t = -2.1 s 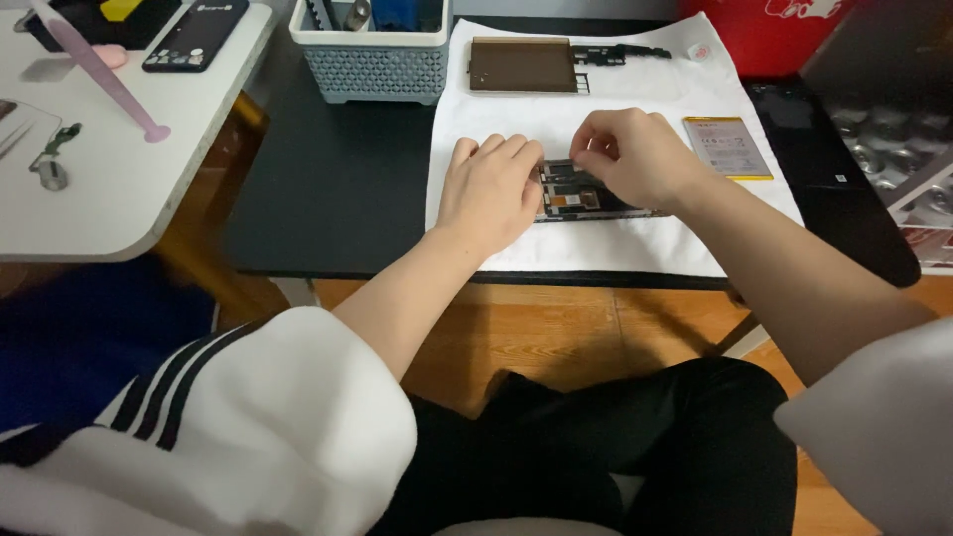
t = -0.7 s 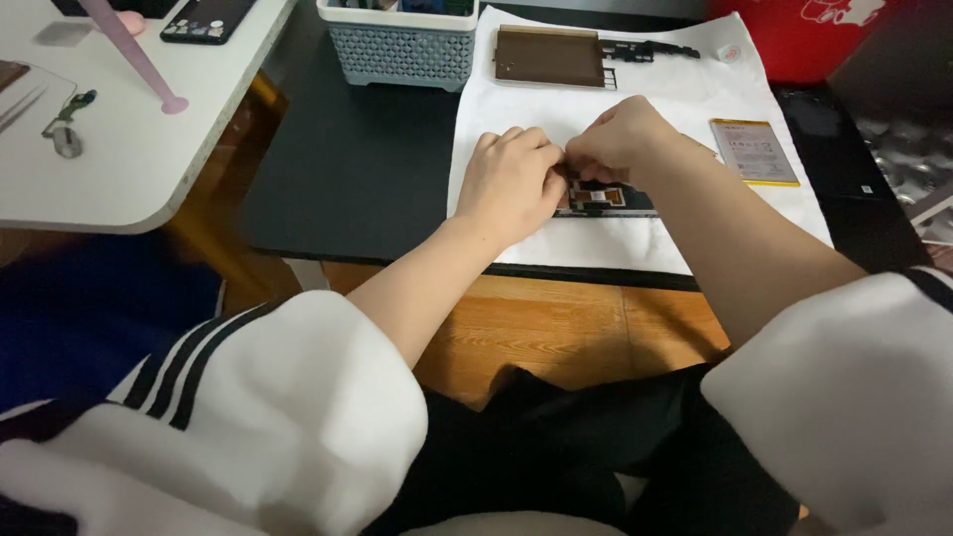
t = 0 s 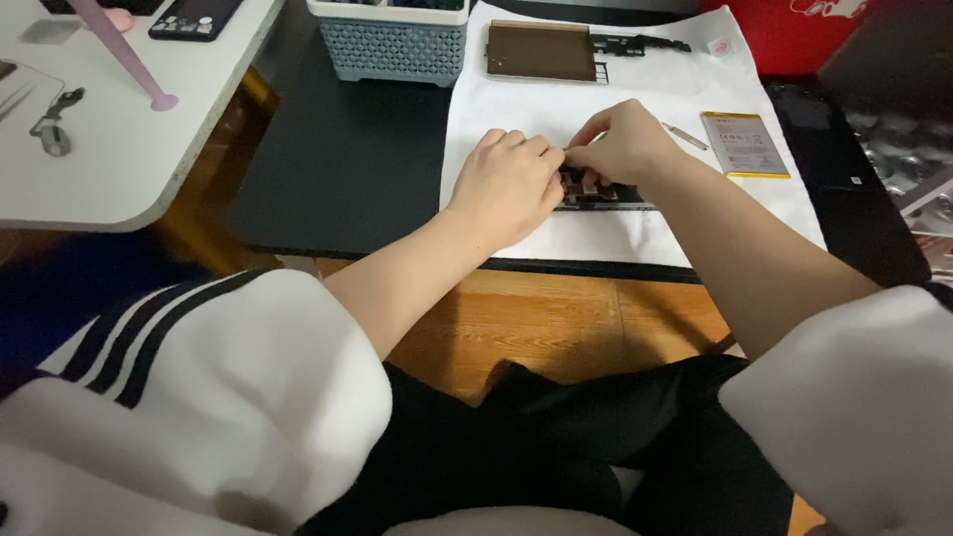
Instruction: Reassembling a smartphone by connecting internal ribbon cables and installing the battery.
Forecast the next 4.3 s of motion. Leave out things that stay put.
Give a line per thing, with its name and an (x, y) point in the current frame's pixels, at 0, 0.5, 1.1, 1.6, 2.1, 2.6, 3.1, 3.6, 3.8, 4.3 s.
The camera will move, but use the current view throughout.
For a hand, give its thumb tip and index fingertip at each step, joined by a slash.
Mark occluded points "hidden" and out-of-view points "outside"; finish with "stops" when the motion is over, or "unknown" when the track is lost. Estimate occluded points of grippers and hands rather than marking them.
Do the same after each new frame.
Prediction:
left hand: (557, 171)/(553, 172) (558, 174)/(549, 173) (555, 183)/(545, 172) (556, 184)/(547, 173) (553, 183)/(550, 173) (551, 173)/(548, 176) (530, 171)/(545, 164) (522, 164)/(533, 160) stops
right hand: (566, 161)/(572, 153) (578, 159)/(580, 178) (579, 160)/(563, 164) (579, 173)/(566, 166) (589, 174)/(568, 159) (586, 177)/(569, 156) (572, 173)/(551, 154) (577, 174)/(555, 155) (577, 179)/(555, 162) (562, 160)/(563, 168)

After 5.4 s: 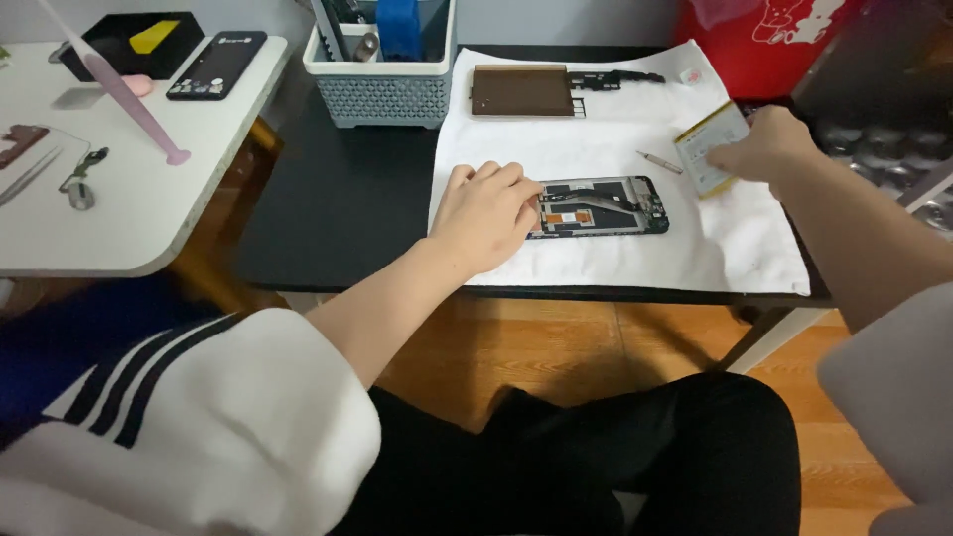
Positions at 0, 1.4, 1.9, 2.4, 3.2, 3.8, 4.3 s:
silver phone battery with yellow edges: (713, 149) (626, 162) (617, 170) (603, 199) (590, 202) (583, 206) (576, 210)
right hand: (711, 156)/(734, 149) (628, 182)/(603, 154) (621, 179)/(598, 157) (600, 176)/(594, 178) (581, 178)/(572, 180) (566, 175)/(580, 182) (559, 179)/(587, 180)

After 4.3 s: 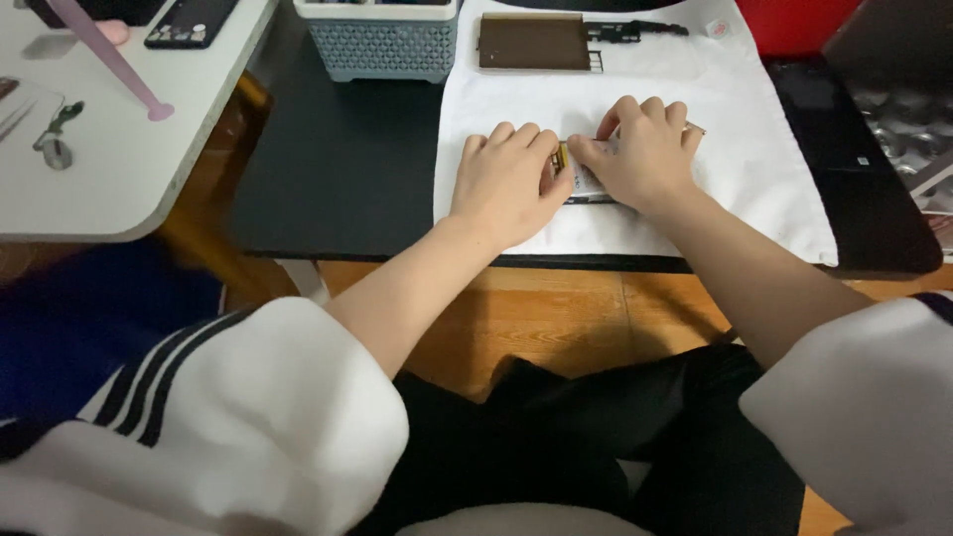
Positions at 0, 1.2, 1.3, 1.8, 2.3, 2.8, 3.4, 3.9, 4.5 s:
left hand: (566, 165)/(548, 178) (566, 176)/(562, 158) (569, 174)/(562, 156) (570, 175)/(563, 155) (568, 172)/(560, 128) (569, 174)/(563, 142) (568, 172)/(555, 152) (568, 174)/(553, 153) (612, 167)/(581, 144)
right hand: (576, 141)/(606, 142) (620, 182)/(635, 144) (597, 181)/(620, 140) (585, 168)/(619, 140) (625, 165)/(619, 131) (610, 176)/(582, 147) (625, 162)/(630, 144) (634, 161)/(641, 145) (623, 157)/(640, 149)

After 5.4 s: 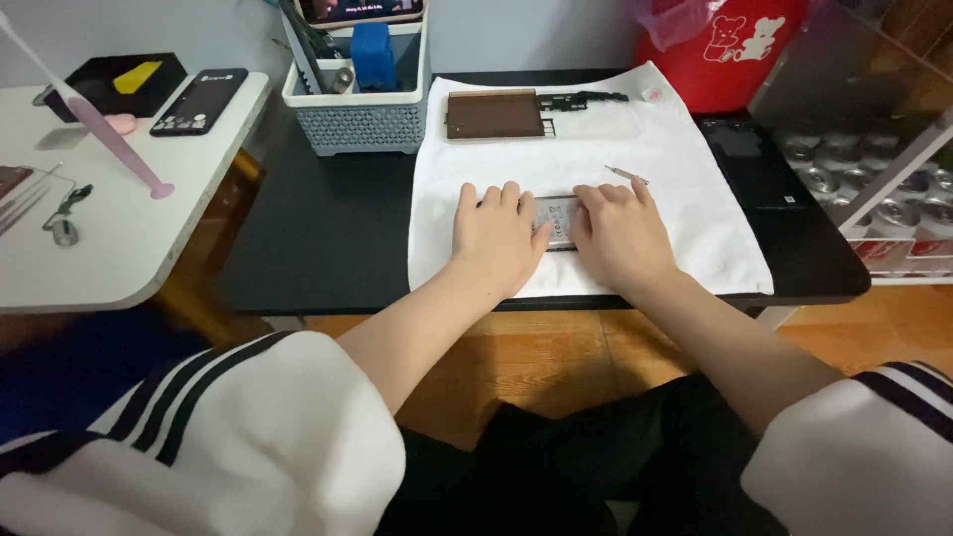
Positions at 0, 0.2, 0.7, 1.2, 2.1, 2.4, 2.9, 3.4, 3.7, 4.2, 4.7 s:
black plastic motherboard cover: (563, 101) (563, 101) (563, 101) (563, 101) hidden hidden (533, 128) (515, 171) (517, 169) (542, 205) (505, 221)
left hand: (550, 220)/(527, 200) (537, 220)/(514, 201) (524, 211)/(514, 216) (538, 229)/(514, 231) (541, 219)/(511, 217) (557, 232)/(507, 230) (569, 254)/(512, 210) (468, 194)/(468, 183) (467, 193)/(473, 175) (492, 217)/(506, 194) (491, 214)/(498, 183)
right hand: (583, 216)/(578, 195) (585, 217)/(589, 194) (582, 155)/(584, 143) (569, 119)/(561, 100) (572, 123)/(564, 115) (592, 120)/(573, 116) (550, 127)/(537, 100) (531, 172)/(534, 166) (532, 169)/(534, 168) (538, 178)/(531, 178) (508, 190)/(507, 181)

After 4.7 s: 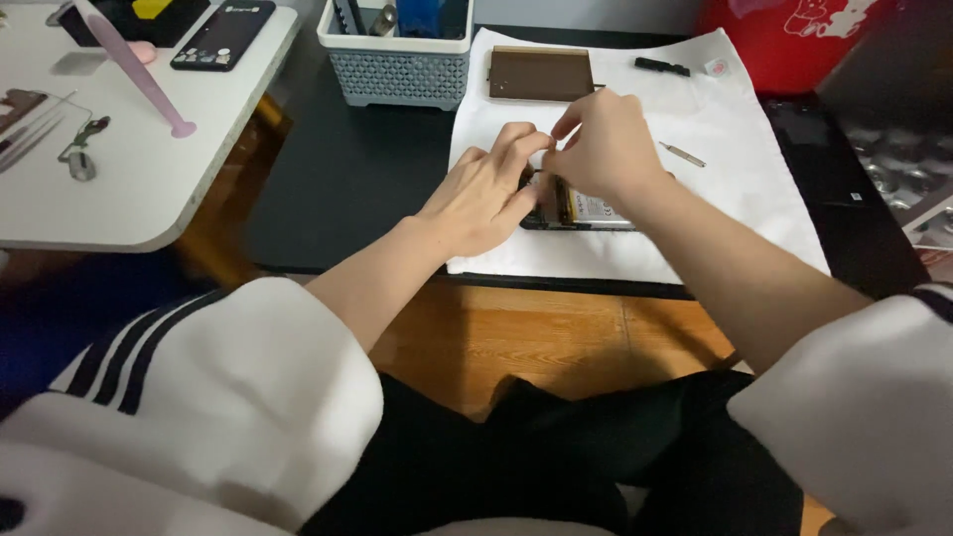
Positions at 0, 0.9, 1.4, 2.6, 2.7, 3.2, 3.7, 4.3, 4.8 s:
black plastic motherboard cover: (548, 191) (541, 193) (542, 196) (545, 199) (545, 197) (540, 195) (516, 180) (518, 135) (527, 155)
left hand: (537, 181)/(548, 148) (513, 207)/(547, 135) (457, 158)/(471, 140) (525, 192)/(527, 170) (540, 204)/(529, 170) (553, 220)/(521, 174) (552, 168)/(530, 171) (517, 149)/(505, 170) (517, 167)/(523, 150)
right hand: (554, 157)/(554, 147) (537, 224)/(542, 165) (548, 220)/(529, 169) (549, 231)/(539, 172) (548, 231)/(539, 170) (552, 214)/(543, 178) (539, 171)/(537, 149) (565, 181)/(546, 164) (549, 189)/(540, 176)

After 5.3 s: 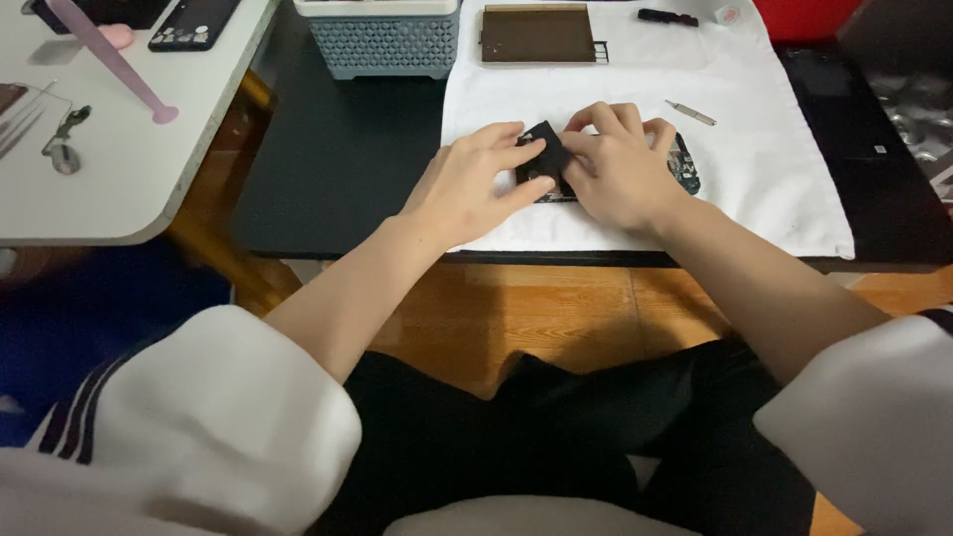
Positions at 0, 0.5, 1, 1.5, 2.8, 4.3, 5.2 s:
black plastic motherboard cover: (542, 155) (540, 155) (542, 157) (545, 157) (540, 165) (540, 163) (605, 126)
left hand: (544, 177)/(541, 140) (541, 192)/(542, 153) (545, 194)/(545, 122) (552, 191)/(538, 132) (540, 174)/(540, 137) (539, 178)/(527, 140) (527, 140)/(530, 138)
right hand: (573, 164)/(564, 163) (589, 157)/(556, 150) (589, 158)/(559, 142) (585, 157)/(559, 141) (553, 170)/(552, 143) (550, 175)/(549, 137) (631, 108)/(625, 88)

